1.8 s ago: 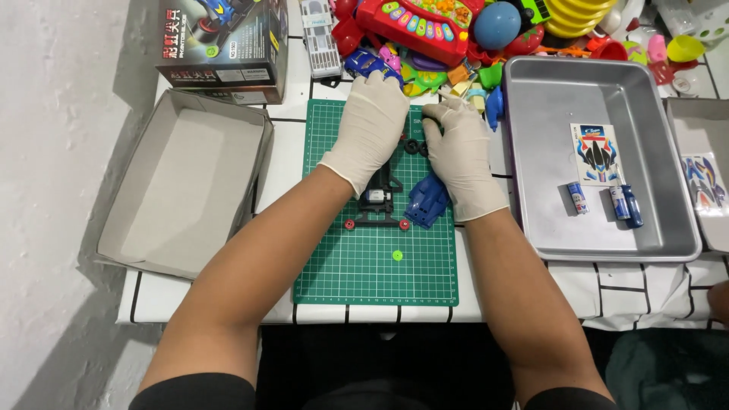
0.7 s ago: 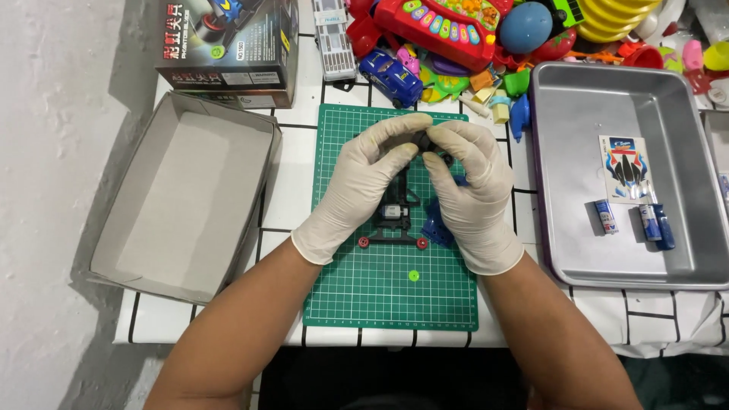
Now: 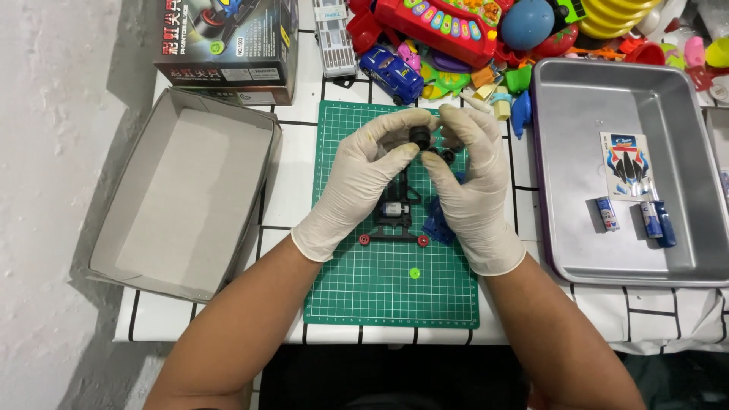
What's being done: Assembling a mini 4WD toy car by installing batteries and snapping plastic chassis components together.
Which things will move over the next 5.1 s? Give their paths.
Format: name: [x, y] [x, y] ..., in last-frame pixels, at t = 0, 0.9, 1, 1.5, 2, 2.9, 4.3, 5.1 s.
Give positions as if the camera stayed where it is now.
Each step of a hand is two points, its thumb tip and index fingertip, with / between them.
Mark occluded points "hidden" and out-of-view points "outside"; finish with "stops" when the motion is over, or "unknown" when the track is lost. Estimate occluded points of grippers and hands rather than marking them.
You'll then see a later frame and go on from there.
black toy wheel: [419, 138] [424, 140] [424, 140] [422, 141] [422, 141] [441, 144] stops
left hand: [427, 143]/[428, 112] [419, 147]/[421, 122] [419, 144]/[420, 123] [422, 143]/[421, 124] [422, 140]/[420, 123] [346, 110]/[360, 98] [354, 169]/[341, 174] [420, 154]/[424, 157]
right hand: [423, 146]/[446, 105] [421, 147]/[434, 130] [421, 146]/[433, 133] [421, 149]/[432, 142] [412, 150]/[426, 120] [472, 128]/[464, 116] [473, 137]/[467, 132] [412, 164]/[416, 153]

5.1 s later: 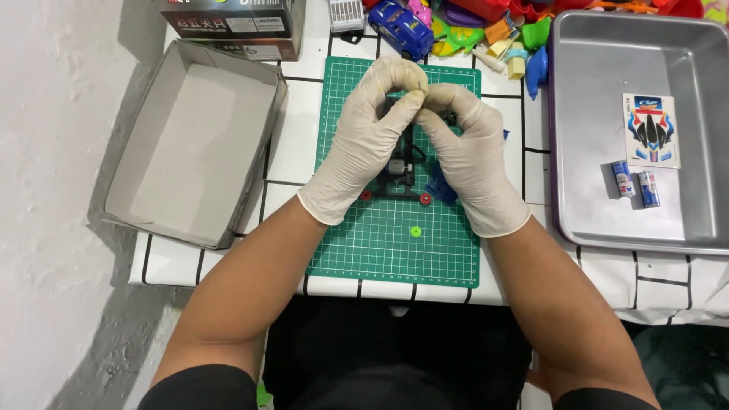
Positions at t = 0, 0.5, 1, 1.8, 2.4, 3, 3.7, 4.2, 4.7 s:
black toy wheel: [438, 114] [438, 114] [438, 114] [438, 110] [403, 90] [404, 94] [420, 97] [413, 83] [407, 82]
thin metal axle: hidden [433, 82] [476, 63] [476, 60] [428, 98] [423, 100] [430, 101] [437, 81] [434, 62]
left hand: [418, 93]/[421, 96] [417, 100]/[418, 67] [433, 126]/[434, 94] [443, 111]/[441, 90] [399, 103]/[410, 73] [399, 101]/[415, 76] [417, 107]/[434, 74] [417, 94]/[424, 59] [414, 91]/[407, 68]
right hand: [413, 111]/[417, 98] [440, 96]/[436, 94] [486, 76]/[484, 68] [490, 76]/[482, 70] [448, 104]/[433, 101] [439, 106]/[427, 103] [448, 106]/[438, 109] [447, 89]/[463, 48] [421, 97]/[446, 63]

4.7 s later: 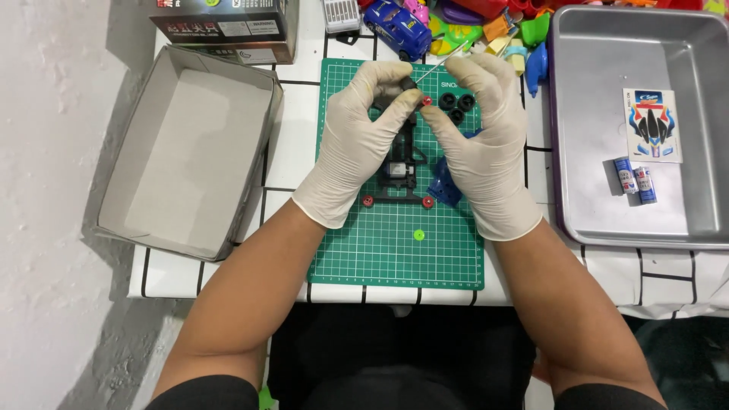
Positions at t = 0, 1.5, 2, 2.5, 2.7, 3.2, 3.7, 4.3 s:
black toy car chassis with red rollers: [400, 155] [384, 163] [382, 157] [383, 155] [390, 158] [392, 159] [393, 153] [397, 157]
black toy wheel: [409, 85] [495, 70] [491, 73] [495, 70] [490, 72] [503, 71] [510, 72] [512, 78]
thin metal axle: [437, 65] hidden hidden hidden hidden hidden hidden [510, 49]
left hand: [417, 95]/[410, 72] [367, 139]/[371, 99] [357, 139]/[339, 82] [364, 135]/[322, 76] [385, 176]/[385, 123] [393, 183]/[388, 136] [404, 181]/[376, 135] [414, 183]/[379, 130]
right hand: [425, 101]/[451, 67] [499, 79]/[504, 59] [497, 80]/[497, 58] [502, 76]/[501, 56] [498, 81]/[501, 56] [507, 78]/[510, 53] [513, 78]/[516, 56] [515, 82]/[518, 61]

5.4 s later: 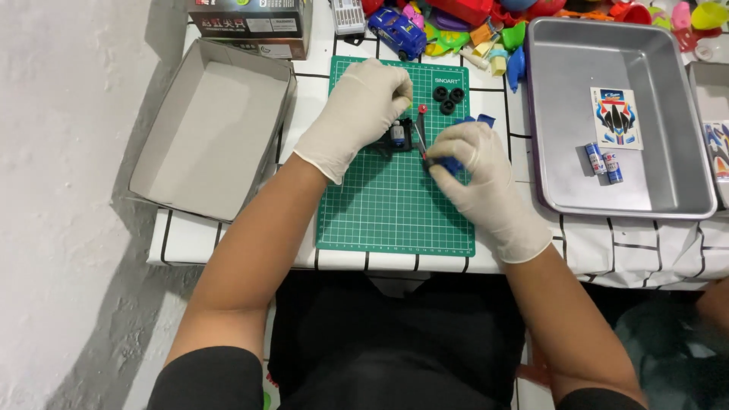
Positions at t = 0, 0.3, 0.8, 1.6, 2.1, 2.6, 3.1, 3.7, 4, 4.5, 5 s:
black toy car chassis with red rollers: [398, 136] [398, 136] [400, 133] [401, 133] [402, 134] [402, 134] [401, 134] [383, 117] [385, 99] [398, 91] [406, 91]
black toy wheel: [429, 165] [421, 177] [415, 177] [412, 171] [411, 166] [411, 159] [412, 158] [425, 121] [427, 75] [435, 64] [443, 64]
thin metal axle: [420, 140] [411, 156] [409, 155] [408, 150] [408, 143] [408, 139] [408, 136] [411, 107] [401, 69] [408, 62] [416, 63]
small lime green gear: [408, 104] hidden hidden hidden hidden hidden [407, 121] [397, 93] [382, 65] [391, 65] [396, 71]
blue toy car body shell: [461, 146] [468, 131] [446, 158] stops
left hand: [403, 98]/[402, 106] [402, 107]/[400, 115] [399, 110]/[398, 120] [399, 111]/[399, 121] [397, 115]/[399, 122] [399, 114]/[401, 124] [400, 113]/[401, 124] [386, 90]/[394, 92] [377, 66]/[375, 63] [394, 64]/[391, 49] [399, 71]/[395, 56]
right hand: [431, 165]/[430, 156] [422, 177]/[421, 170] [416, 173]/[417, 168] [414, 167]/[415, 160] [412, 164]/[415, 156] [411, 157]/[416, 150] [412, 156]/[416, 148] [432, 115]/[427, 104] [433, 74]/[421, 60] [428, 65]/[441, 43] [436, 66]/[445, 50]

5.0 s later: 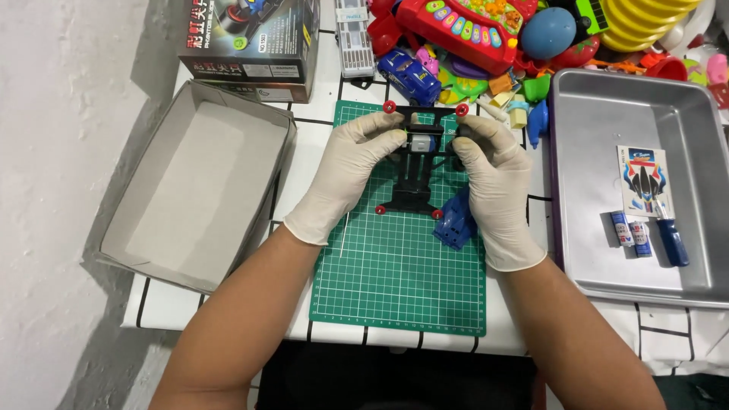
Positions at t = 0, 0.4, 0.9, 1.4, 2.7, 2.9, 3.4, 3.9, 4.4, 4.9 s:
black toy car chassis with red rollers: [418, 161] [419, 163] [424, 168] [419, 166] [437, 163] [468, 162] [518, 136] [512, 140] [505, 144] [462, 160]
black toy wheel: [461, 133] [465, 137] [468, 146] [466, 145] [476, 136] hidden hidden hidden hidden [495, 125]
black toy wheel: hidden hidden hidden hidden hidden hidden hidden hidden [449, 163] [409, 121]
thin metal axle: [431, 129] [434, 135] [437, 141] [436, 141] [447, 132] [482, 120] hidden hidden hidden [470, 124]
small lime green gear: [407, 128] [408, 132] [414, 137] [412, 137] [429, 131] [463, 116] [533, 92] [524, 95] [519, 95] [455, 123]
left hand: [410, 134]/[407, 116] [409, 132]/[406, 117] [416, 138]/[413, 119] [414, 136]/[412, 118] [414, 143]/[422, 111] [408, 134]/[426, 110] [468, 165]/[478, 148] [457, 145]/[461, 152] [445, 175]/[453, 160] [415, 130]/[414, 100]
right hand: [453, 136]/[465, 116] [457, 138]/[465, 121] [464, 134]/[460, 146] [451, 143]/[460, 132] [466, 138]/[471, 120] [504, 126]/[504, 109] [563, 118]/[558, 102] [556, 119]/[554, 106] [552, 121]/[548, 105] [493, 130]/[493, 116]

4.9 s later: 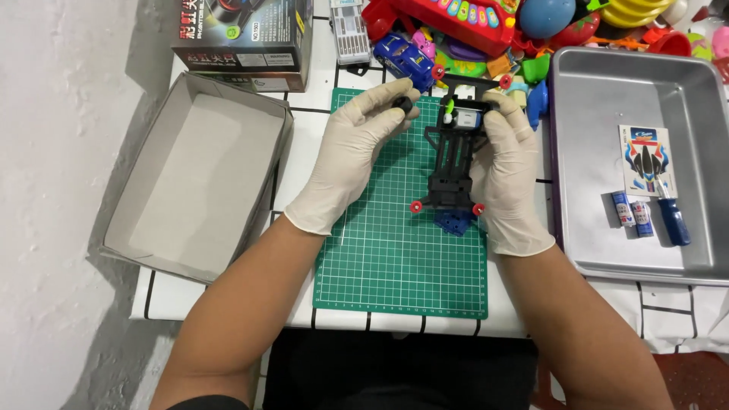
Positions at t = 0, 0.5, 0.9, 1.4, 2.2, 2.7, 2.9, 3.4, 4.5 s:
black toy car chassis with red rollers: [458, 143] [456, 144] [449, 147] [447, 147] [441, 147] [436, 148] stops
black toy wheel: [490, 107] [491, 109] [485, 113] [482, 112] [475, 112] [469, 115] stops
thin metal axle: [465, 107] [463, 108] [452, 113] [449, 113] [443, 115] [440, 117] stops
small lime green gear: [450, 106] [449, 107] [439, 113] [436, 113] [429, 115] [425, 116] stops
left hand: [409, 115]/[408, 84] [402, 110]/[402, 75] [407, 115]/[417, 90] [410, 118]/[419, 96] [413, 118]/[414, 94] [413, 117]/[412, 96] [413, 118]/[412, 96] [422, 125]/[413, 93] [417, 131]/[415, 101]
right hand: [488, 112]/[488, 98] [488, 114]/[488, 99] [480, 120]/[481, 102] [477, 119]/[479, 102] [465, 112]/[471, 94] [462, 116]/[466, 100] [457, 119]/[462, 102] [462, 117]/[464, 102] [462, 114]/[464, 98]

